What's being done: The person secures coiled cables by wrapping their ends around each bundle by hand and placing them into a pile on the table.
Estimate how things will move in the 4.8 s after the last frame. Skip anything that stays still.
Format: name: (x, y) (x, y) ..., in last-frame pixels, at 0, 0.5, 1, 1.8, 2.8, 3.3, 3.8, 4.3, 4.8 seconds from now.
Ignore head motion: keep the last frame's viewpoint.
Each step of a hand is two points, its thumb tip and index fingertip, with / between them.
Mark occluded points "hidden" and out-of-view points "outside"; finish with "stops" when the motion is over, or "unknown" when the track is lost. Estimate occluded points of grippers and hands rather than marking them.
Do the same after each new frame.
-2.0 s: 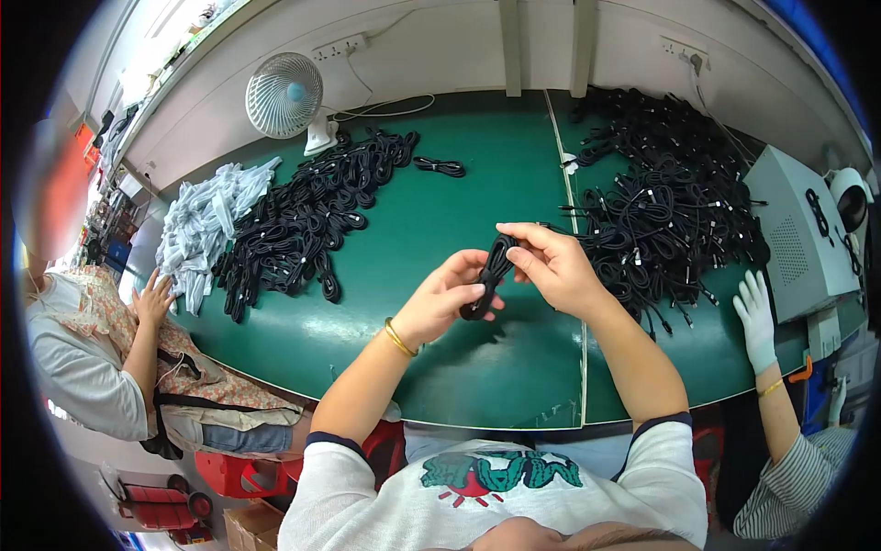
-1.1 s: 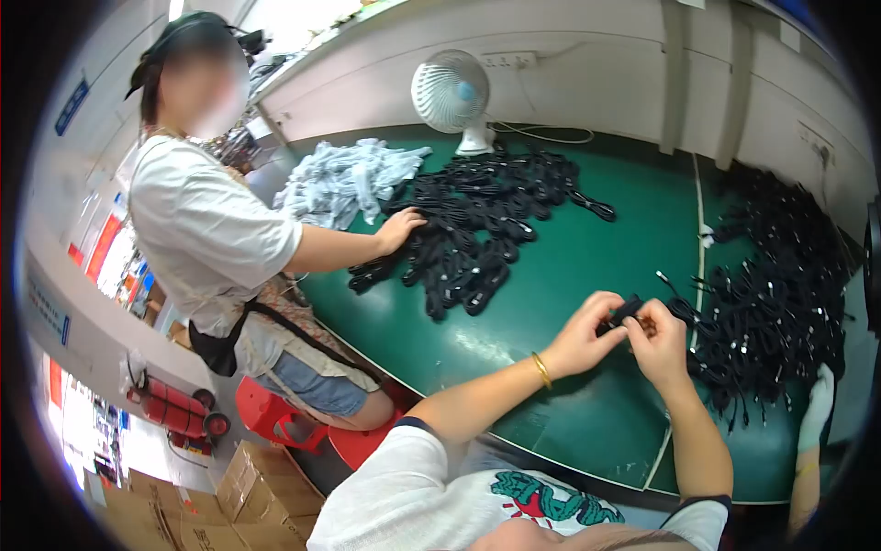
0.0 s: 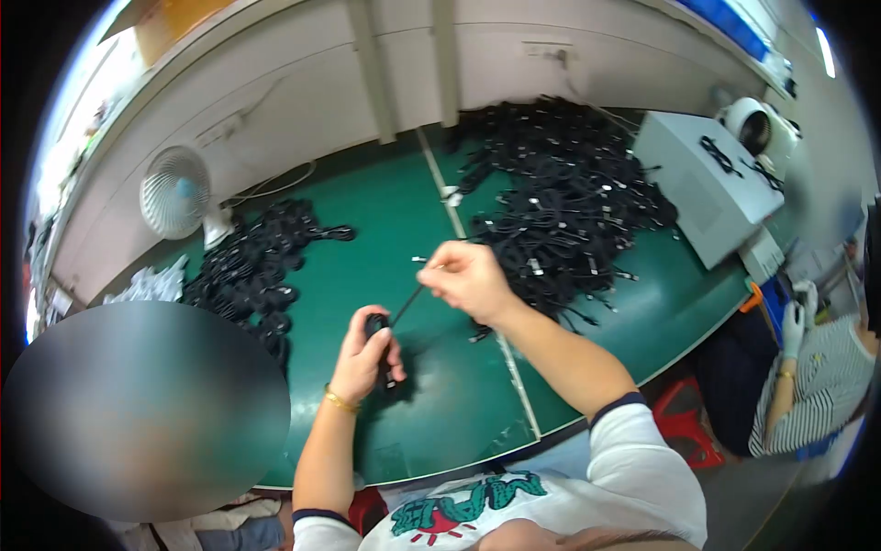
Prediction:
coiled black cable: (381, 350) (404, 386) (392, 387) (363, 366) (357, 329) (364, 332) (323, 343) (363, 351) (363, 359)
left hand: (388, 332)/(387, 317) (400, 352)/(406, 357) (398, 348)/(414, 349) (289, 315)/(310, 320) (376, 324)/(370, 305) (366, 320)/(373, 316) (302, 310)/(324, 333) (382, 339)/(391, 340) (382, 343)/(389, 345)
right hand: (419, 274)/(428, 277) (407, 302)/(412, 308) (401, 335)/(403, 333) (384, 383)/(376, 358) (391, 340)/(383, 329) (379, 338)/(380, 340) (376, 359)/(383, 360) (397, 331)/(397, 330) (394, 343)/(395, 342)

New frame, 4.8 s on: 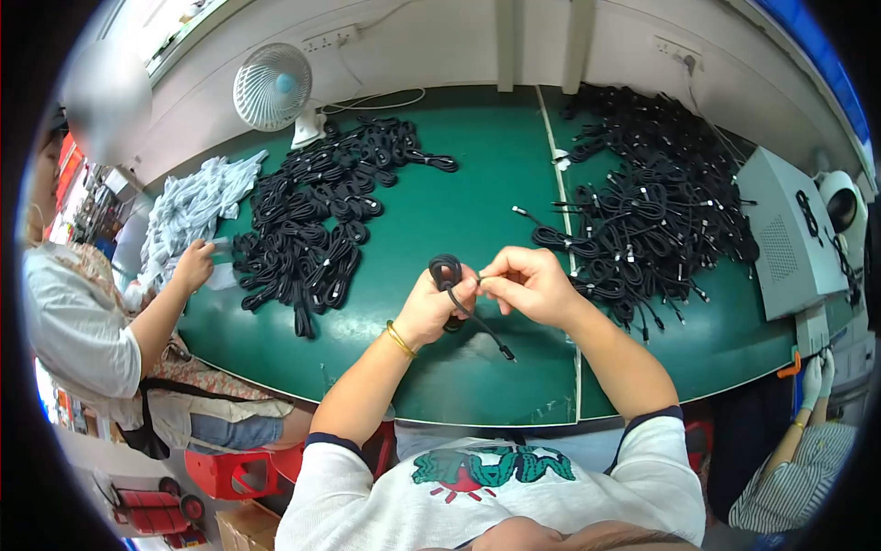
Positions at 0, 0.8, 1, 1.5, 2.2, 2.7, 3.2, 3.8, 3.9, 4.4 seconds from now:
coiled black cable: hidden (332, 255) (401, 249) (482, 274) (483, 274) (490, 277) (477, 266) (475, 268) (471, 270) (457, 263)
left hand: (474, 279)/(477, 283) (343, 255)/(332, 242) (397, 249)/(403, 228) (488, 286)/(486, 273) (476, 287)/(470, 273) (480, 287)/(475, 259) (472, 264)/(478, 267) (490, 274)/(474, 266) (488, 275)/(472, 268) (475, 262)/(469, 266)
right hand: (488, 281)/(489, 281) (632, 179)/(645, 165) (543, 233)/(550, 213) (496, 267)/(491, 252) (498, 272)/(492, 262) (499, 268)/(499, 262) (492, 269)/(489, 264) (495, 265)/(495, 267) (495, 265)/(494, 266) (524, 233)/(521, 236)

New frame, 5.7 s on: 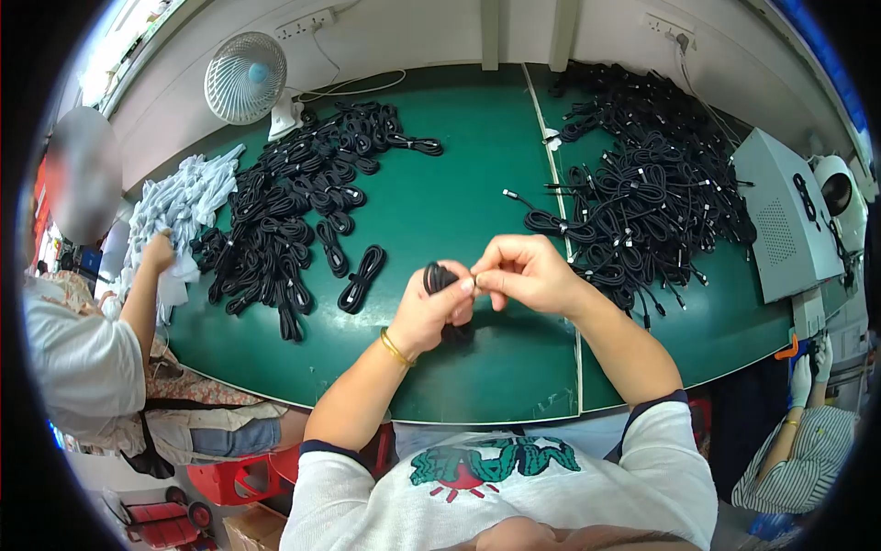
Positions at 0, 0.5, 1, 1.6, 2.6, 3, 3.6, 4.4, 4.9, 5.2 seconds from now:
coiled black cable: (446, 295) (424, 255) (417, 241) (453, 248) (422, 263) (434, 277) (480, 307) (461, 285) (474, 330) (465, 334)
left hand: (466, 278)/(468, 286) (437, 265)/(437, 221) (439, 254)/(430, 236) (456, 270)/(466, 230) (451, 257)/(459, 255) (466, 278)/(470, 284) (488, 316)/(486, 289) (477, 298)/(483, 255) (489, 299)/(504, 301) (481, 301)/(484, 312)
right hand: (479, 280)/(476, 274) (471, 280)/(463, 255) (462, 286)/(463, 266) (484, 253)/(483, 244) (499, 256)/(489, 249) (487, 280)/(483, 275) (486, 291)/(481, 287) (523, 223)/(525, 231) (501, 271)/(497, 269) (490, 284)/(487, 286)

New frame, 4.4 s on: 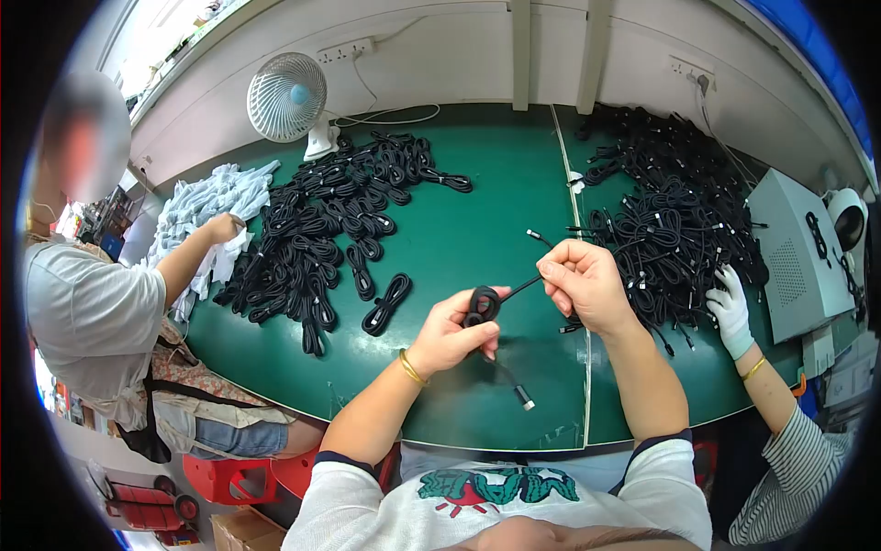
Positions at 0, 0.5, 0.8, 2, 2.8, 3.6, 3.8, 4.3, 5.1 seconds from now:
coiled black cable: (482, 315) (490, 358) (481, 362) hidden hidden hidden hidden hidden hidden
coiled black cable: (387, 304) (387, 304) (387, 304) (491, 292) (494, 313) (483, 313) (484, 334) (478, 309) (477, 271)
left hand: (495, 329)/(504, 289) (506, 330)/(520, 334) (499, 332)/(500, 342) (488, 284)/(498, 275) (493, 282)/(504, 287) (496, 303)/(502, 302) (503, 313)/(513, 301) (465, 287)/(472, 299) (467, 277)/(470, 262)
right hand: (543, 263)/(544, 270) (519, 305)/(515, 303) (508, 317)/(505, 318) (505, 303)/(515, 271) (498, 305)/(504, 296) (557, 258)/(553, 255) (524, 282)/(517, 284) (487, 317)/(487, 279) (499, 297)/(504, 263)

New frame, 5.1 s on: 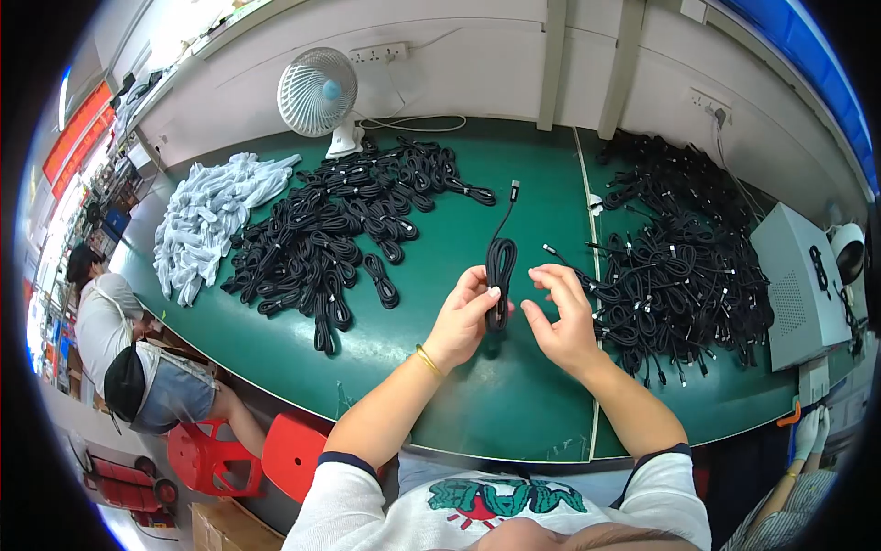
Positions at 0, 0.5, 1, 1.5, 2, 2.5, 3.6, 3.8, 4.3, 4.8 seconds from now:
coiled black cable: (498, 282) (506, 290) (499, 288) (505, 290) (477, 299) (454, 292) hidden hidden hidden hidden
coiled black cable: (381, 281) (381, 281) (381, 281) (381, 281) (381, 281) (381, 281) (377, 274) (376, 272) (483, 306) (484, 323)
left hand: (495, 286)/(497, 272) (498, 291)/(497, 279) (495, 287)/(496, 285) (510, 291)/(508, 286) (481, 270)/(490, 291) (478, 278)/(478, 282) (433, 274)/(415, 252) (406, 287)/(374, 273) (475, 309)/(486, 289) (490, 311)/(498, 298)
right hand: (525, 308)/(533, 275) (515, 324)/(520, 296) (510, 325)/(511, 298) (528, 310)/(520, 297) (496, 326)/(492, 318) (528, 323)/(528, 316) (728, 236)/(743, 224) (678, 241)/(699, 217) (496, 318)/(509, 261) (500, 301)/(502, 284)

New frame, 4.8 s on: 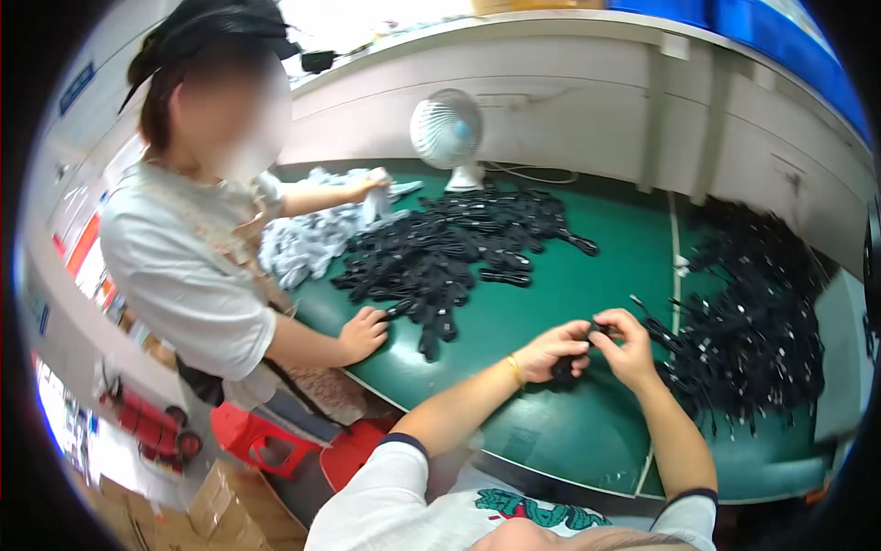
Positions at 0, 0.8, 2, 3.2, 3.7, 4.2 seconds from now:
coiled black cable: (575, 353) (583, 344) (578, 359) (570, 341) (574, 330) (578, 330)
left hand: (584, 341)/(592, 333) (589, 339)/(592, 336) (595, 363)/(594, 359) (555, 304)/(565, 294) (585, 334)/(592, 326) (584, 335)/(589, 331)
right hand: (593, 334)/(597, 320) (594, 330)/(597, 334) (629, 324)/(631, 326) (572, 367)/(583, 343) (591, 348)/(597, 334) (589, 348)/(589, 337)

